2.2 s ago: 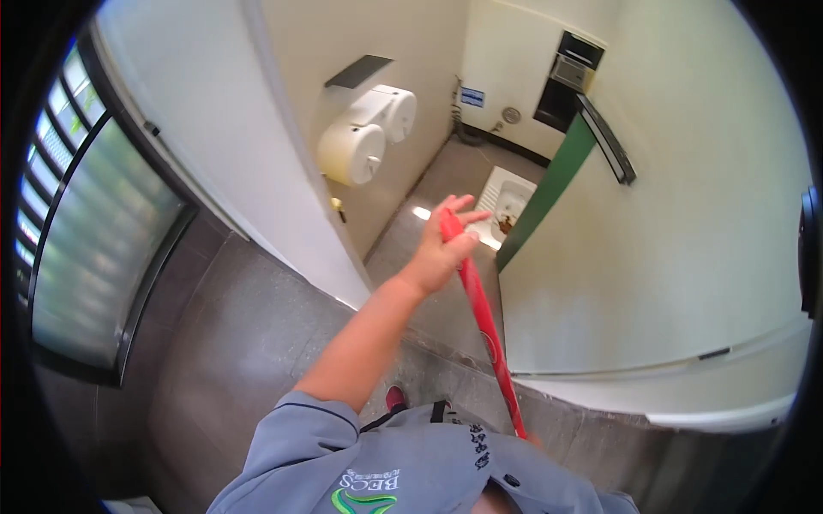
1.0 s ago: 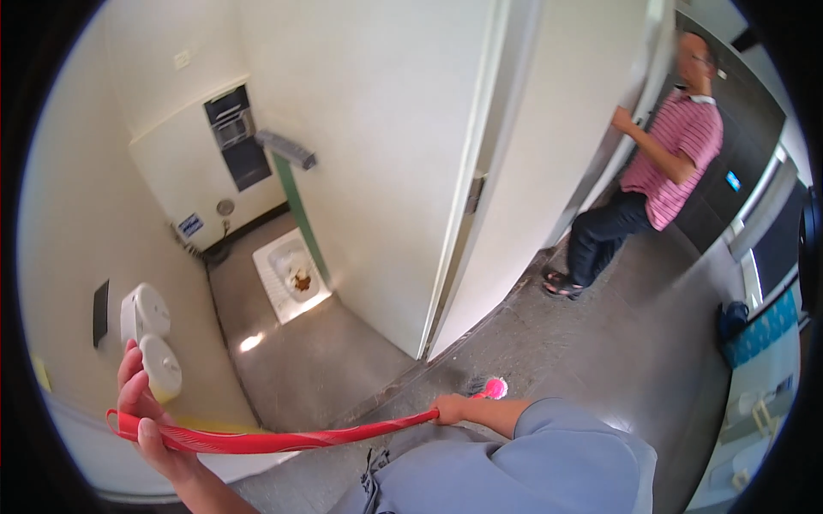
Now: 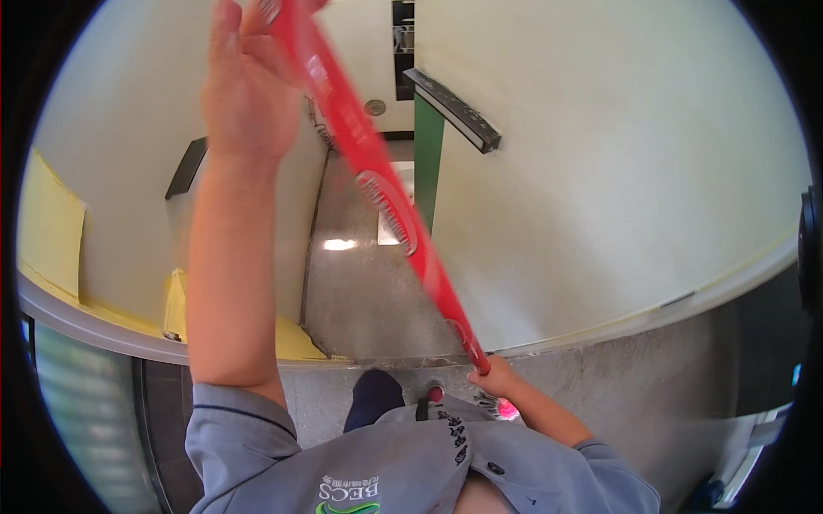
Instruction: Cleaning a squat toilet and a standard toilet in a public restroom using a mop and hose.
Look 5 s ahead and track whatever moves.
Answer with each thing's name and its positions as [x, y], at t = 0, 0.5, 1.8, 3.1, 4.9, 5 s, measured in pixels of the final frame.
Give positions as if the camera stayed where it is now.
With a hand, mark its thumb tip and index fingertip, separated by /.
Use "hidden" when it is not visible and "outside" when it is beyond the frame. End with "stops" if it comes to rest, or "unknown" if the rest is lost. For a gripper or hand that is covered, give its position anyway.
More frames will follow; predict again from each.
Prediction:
red-handled mop: [437, 289] [533, 233] [527, 194] [484, 202] [478, 187] [478, 184]
white stall door with green stripe: [553, 193] [555, 190] [477, 241] stops
metal hand sprayer with coiled hose: [312, 113] [312, 113] [312, 113] [312, 113] [351, 154] [350, 157]
left hand: [261, 7]/outside [466, 153]/[450, 106] [385, 188]/[403, 179] [306, 139]/[301, 139] [345, 149]/[350, 152] [345, 153]/[349, 156]
right hand: [468, 377]/[480, 378] [486, 319]/[496, 324] [454, 218]/[460, 224] [530, 167]/[547, 180] [520, 162]/[517, 176] [519, 160]/[516, 173]

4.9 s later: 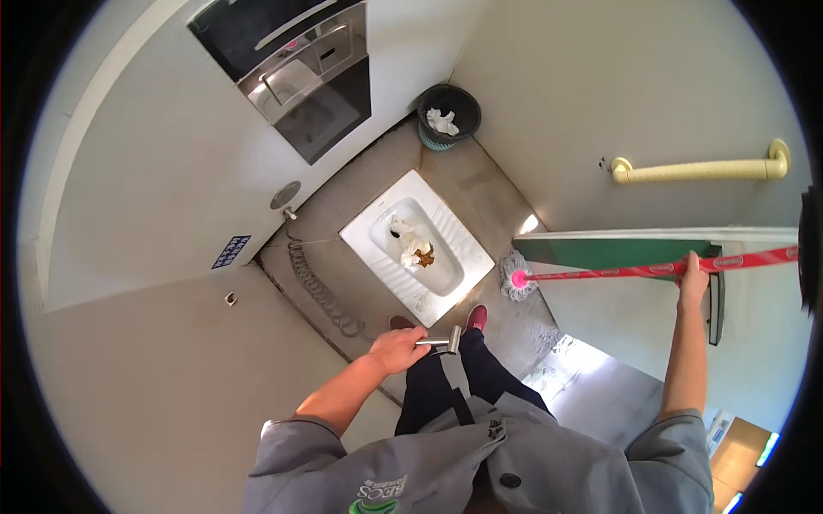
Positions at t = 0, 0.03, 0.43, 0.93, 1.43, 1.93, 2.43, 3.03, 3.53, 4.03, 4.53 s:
red-handled mop: [637, 271] [638, 270] [653, 298] [664, 303] [672, 304] stops
metal hand sprayer with coiled hose: [437, 341] [438, 343] [449, 342] [476, 347] [481, 350] [475, 351] [478, 347] stops
left hand: [427, 346]/[421, 334] [431, 351]/[424, 338] [459, 354]/[432, 345] [489, 351]/[459, 348] [492, 355]/[466, 349] [484, 353]/[459, 352] [487, 349]/[464, 347] [484, 347]/[464, 352] [484, 348]/[466, 350] [485, 346]/[469, 345] [483, 346]/[462, 346]
right hand: [694, 253]/[686, 260] [692, 250]/[684, 257] [692, 288]/[684, 294] [686, 294]/[680, 298] stops

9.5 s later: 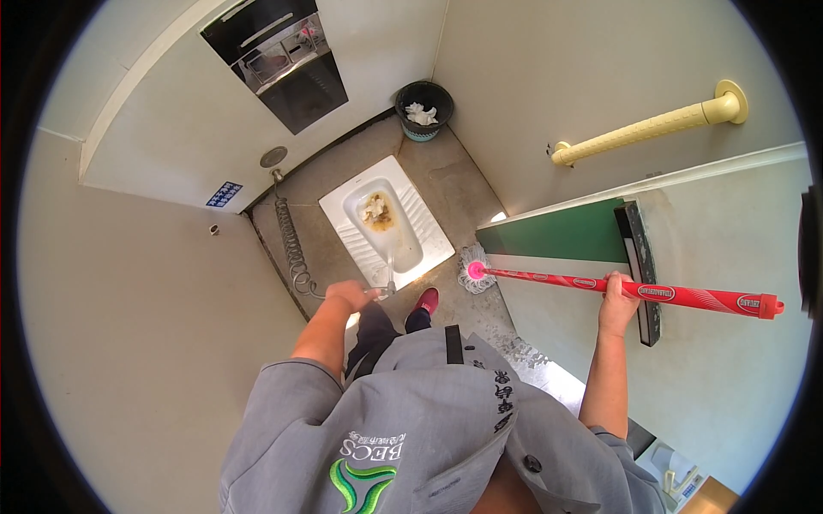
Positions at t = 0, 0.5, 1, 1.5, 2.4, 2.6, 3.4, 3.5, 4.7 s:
metal hand sprayer with coiled hose: [378, 289] [376, 287] [375, 285] [374, 285] [358, 271] [358, 267] [284, 239] [275, 236] [320, 246]
left hand: [379, 291]/[362, 294] [378, 289]/[360, 293] [376, 288]/[358, 292] [375, 287]/[356, 292] [356, 273]/[340, 275] [356, 269]/[340, 272] [280, 245]/[279, 262] [271, 243]/[273, 263] [317, 249]/[308, 260]

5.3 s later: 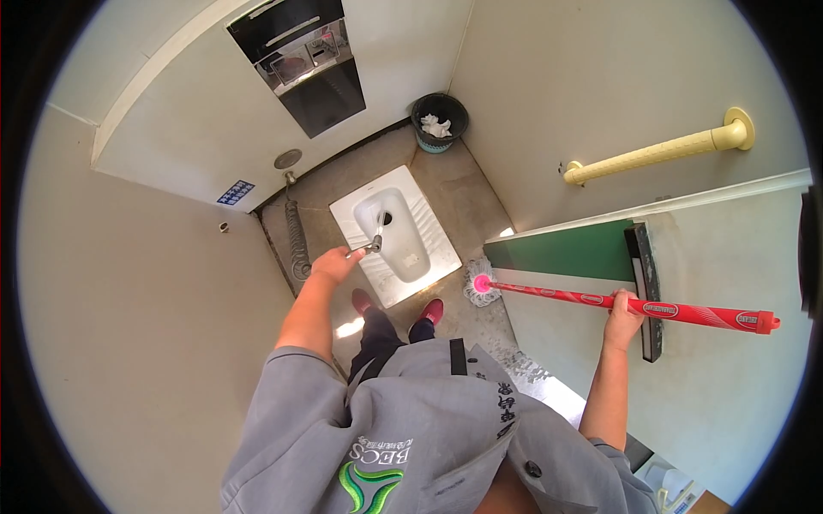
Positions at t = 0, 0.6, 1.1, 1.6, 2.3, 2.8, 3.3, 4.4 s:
metal hand sprayer with coiled hose: [365, 248] [381, 254] [395, 302] [397, 314] [389, 302] [394, 303] [400, 307] [395, 295]
left hand: [362, 251]/[347, 257] [380, 257]/[363, 262] [395, 305]/[377, 302] [397, 314]/[379, 312] [391, 305]/[373, 304] [394, 305]/[376, 305] [401, 309]/[382, 306] [397, 300]/[379, 299]

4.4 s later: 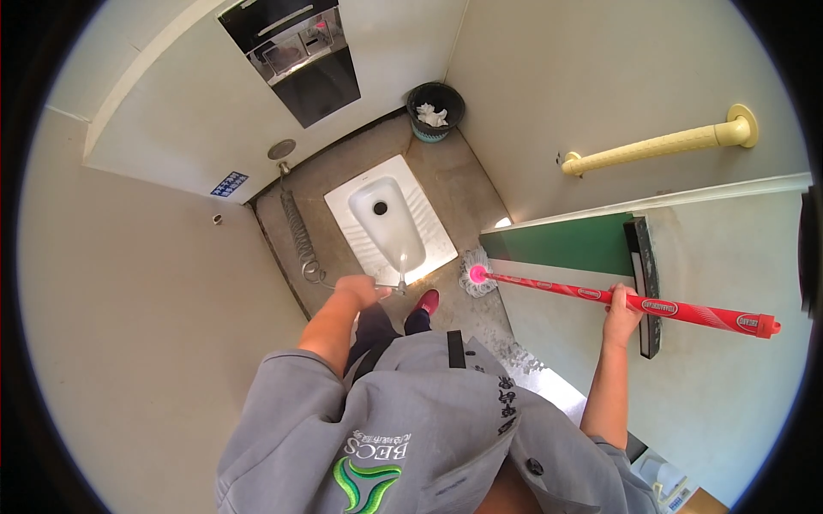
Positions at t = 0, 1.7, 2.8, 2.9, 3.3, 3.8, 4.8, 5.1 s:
red-handled mop: [590, 294] [532, 315] [517, 228] [515, 233] [512, 267] [464, 218] [373, 234] [372, 224]
metal hand sprayer with coiled hose: [390, 287] [395, 256] [402, 264] [399, 262] [390, 264] [386, 263] [358, 285] [348, 286]
left hand: [391, 292]/[373, 291] [392, 261]/[377, 260] [402, 268]/[386, 269] [399, 266]/[385, 267] [391, 268]/[375, 271] [386, 266]/[371, 271] [356, 289]/[342, 293] [348, 288]/[333, 292]
right hand: [620, 286]/[614, 291] [550, 359]/[549, 351] [519, 239]/[515, 233] [517, 249]/[514, 242] [526, 300]/[521, 293] [479, 240]/[473, 234] [380, 248]/[373, 243] [388, 239]/[384, 236]

